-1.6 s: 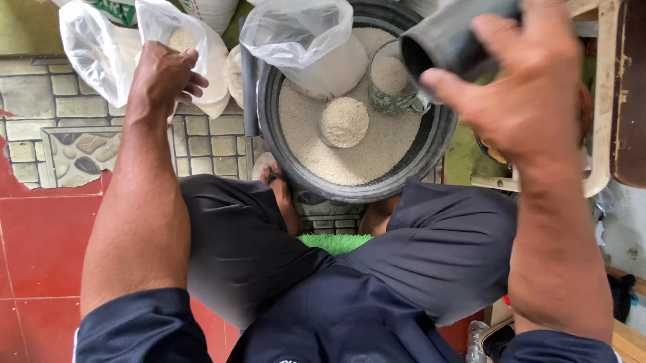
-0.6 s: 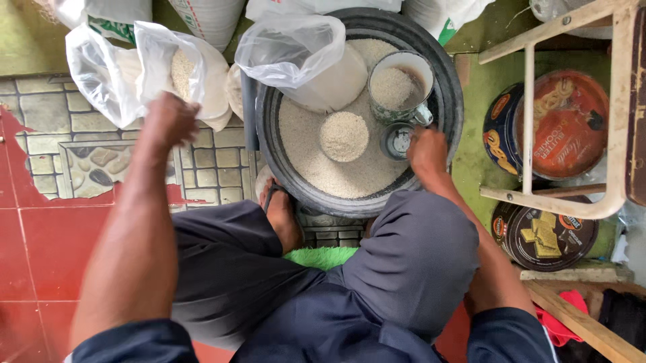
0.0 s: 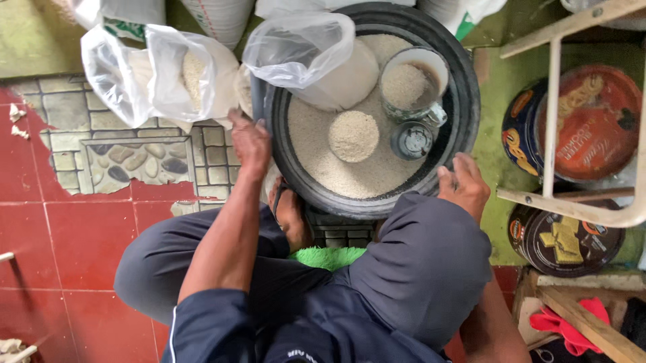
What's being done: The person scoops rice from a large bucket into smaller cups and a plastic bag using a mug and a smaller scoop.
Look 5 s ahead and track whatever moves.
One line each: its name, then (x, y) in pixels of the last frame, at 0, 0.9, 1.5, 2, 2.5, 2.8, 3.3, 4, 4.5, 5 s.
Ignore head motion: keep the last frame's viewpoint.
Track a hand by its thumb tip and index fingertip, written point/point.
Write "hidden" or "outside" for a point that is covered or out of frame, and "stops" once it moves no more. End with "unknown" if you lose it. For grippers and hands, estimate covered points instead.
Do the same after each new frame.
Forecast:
gray plastic pipe: (257, 101) (366, 168) (360, 113) (356, 130) (359, 158) (361, 146) (244, 87) (239, 66) (251, 84) (251, 84)
clear plastic bag of rice: (311, 61) (311, 61) (311, 61) (311, 61) (311, 61) (311, 61) (311, 61) (304, 63) (339, 85) (340, 94)
left hand: (260, 121)/(233, 112) (320, 197)/(318, 180) (320, 112)/(308, 97) (323, 121)/(315, 109) (316, 157)/(308, 145) (310, 160)/(306, 138) (256, 122)/(259, 129) (239, 75)/(259, 101) (294, 98)/(301, 97) (297, 115)/(295, 105)
right hand: (442, 170)/(454, 160) (413, 156)/(426, 131) (404, 122)/(420, 112) (400, 146)/(404, 138) (402, 170)/(406, 158) (423, 150)/(434, 141) (430, 186)/(436, 168) (322, 42)/(348, 79) (382, 86)/(385, 84) (386, 93)/(388, 91)

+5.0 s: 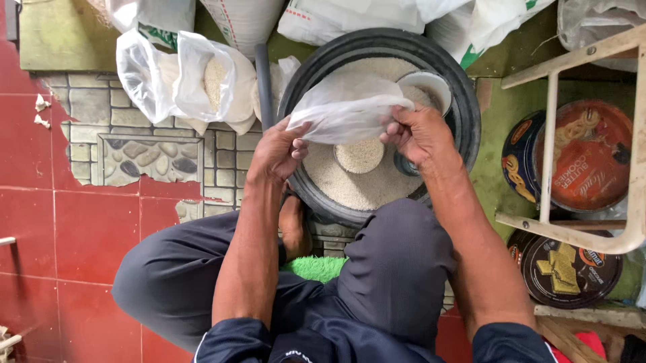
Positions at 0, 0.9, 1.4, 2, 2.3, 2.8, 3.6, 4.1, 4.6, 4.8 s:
left hand: (308, 122)/(306, 113) (312, 82)/(323, 103) (305, 98)/(323, 94) (326, 109)/(315, 123) (330, 110)/(328, 133) (318, 121)/(319, 113) (318, 112)/(336, 113) (334, 134)/(338, 148) (334, 135)/(343, 135) (333, 124)/(344, 133)
right hand: (392, 109)/(394, 108) (392, 98)/(395, 99) (413, 87)/(415, 86) (390, 115)/(397, 124) (386, 116)/(389, 120) (395, 112)/(396, 105) (385, 123)/(377, 113) (390, 147)/(384, 138) (350, 165)/(378, 129) (353, 173)/(386, 124)

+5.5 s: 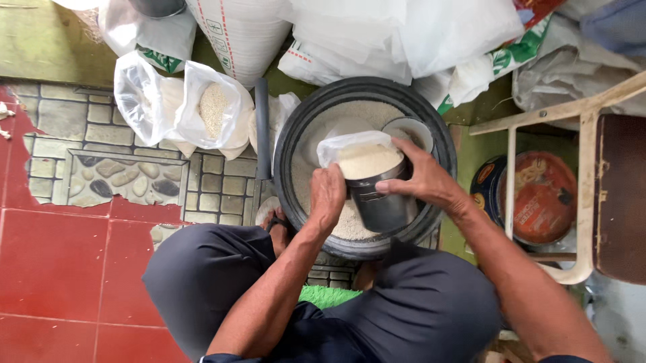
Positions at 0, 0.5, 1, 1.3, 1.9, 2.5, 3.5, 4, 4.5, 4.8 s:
clear plastic bag of rice: (345, 141) (323, 143) (329, 144) (327, 142) (336, 150) (354, 156) (375, 140) (356, 124) (369, 149) (361, 148)
large metal measuring can: (378, 187) (371, 182) (375, 170) (377, 165) (388, 157) (414, 150) (451, 130) (466, 137) (459, 134) (445, 130)
left hand: (339, 166)/(347, 189) (332, 167)/(337, 182) (349, 170)/(358, 168) (352, 171)/(355, 173) (349, 161)/(363, 176) (342, 166)/(317, 180) (355, 95)/(353, 87) (369, 150)/(376, 127) (328, 126)/(303, 125) (320, 140)/(312, 141)
right hand: (377, 192)/(388, 138) (367, 192)/(375, 131) (362, 176)/(380, 133) (374, 159)/(402, 140) (375, 156)/(409, 138) (417, 147)/(442, 130) (460, 129)/(475, 119) (478, 140)/(491, 133) (460, 129)/(479, 124) (442, 128)/(471, 121)

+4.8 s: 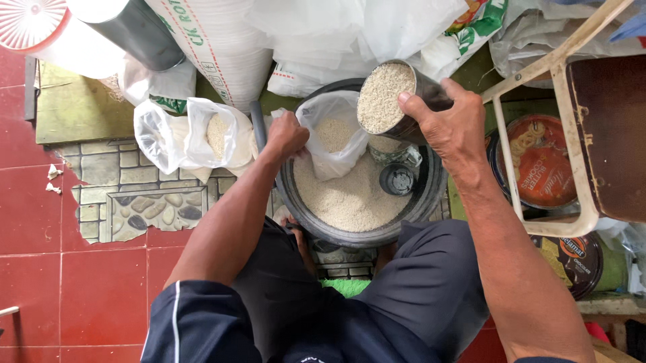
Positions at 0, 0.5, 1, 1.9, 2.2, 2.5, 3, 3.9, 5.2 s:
large metal measuring can: (401, 102) (396, 94) (385, 93) (388, 87) (390, 84) (390, 80) (393, 80) (391, 74) (385, 68)
left hand: (307, 138)/(303, 142) (312, 137)/(301, 143) (309, 130)/(294, 144) (306, 117)/(298, 123) (309, 110)/(297, 122) (282, 96)/(279, 122) (265, 106)/(265, 128) (259, 104)/(260, 127) (259, 104)/(259, 126)
right hand: (396, 100)/(427, 91) (389, 91)/(437, 70) (374, 94)/(414, 91) (370, 96)/(416, 78) (371, 93)/(418, 74) (370, 91)/(420, 66) (367, 95)/(419, 62) (365, 95)/(420, 50) (356, 90)/(409, 47)

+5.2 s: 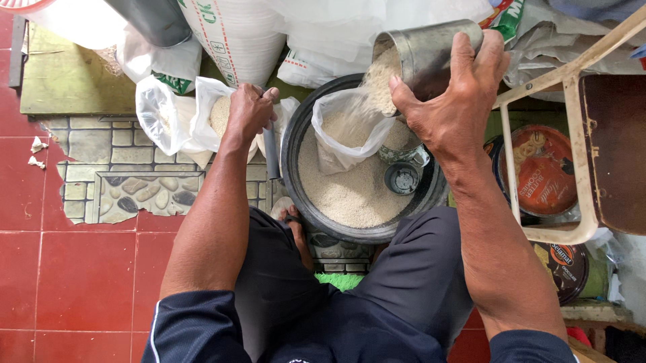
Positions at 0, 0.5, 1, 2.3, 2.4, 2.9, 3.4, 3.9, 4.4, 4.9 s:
right hand: (391, 81)/(455, 40) (392, 81)/(455, 34) (387, 78)/(453, 33) (386, 78)/(455, 28) (388, 77)/(456, 27) (389, 77)/(462, 20) (386, 79)/(461, 11) stops

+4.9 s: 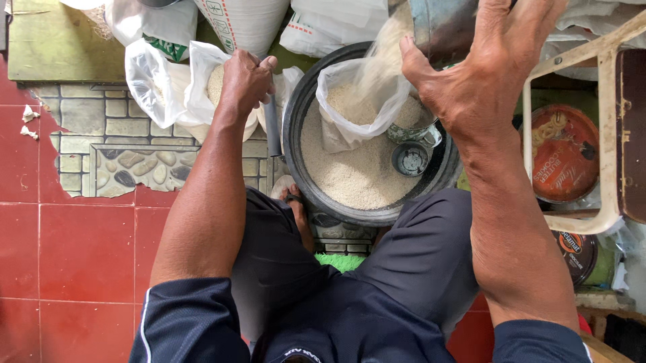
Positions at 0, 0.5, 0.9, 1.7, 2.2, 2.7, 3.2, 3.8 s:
large metal measuring can: (447, 24) (449, 24) (449, 25) (440, 28) (435, 28) (427, 34) (425, 32) (429, 35)
left hand: (275, 59)/(272, 85) (276, 59)/(274, 84) (276, 58)/(273, 85) (276, 58)/(272, 87) (273, 52)/(272, 81) (264, 54)/(264, 86) stops
right hand: (402, 40)/outside (403, 39)/outside (402, 34)/outside (396, 35)/outside (395, 33)/outside (388, 37)/outside (381, 38)/outside (387, 39)/outside

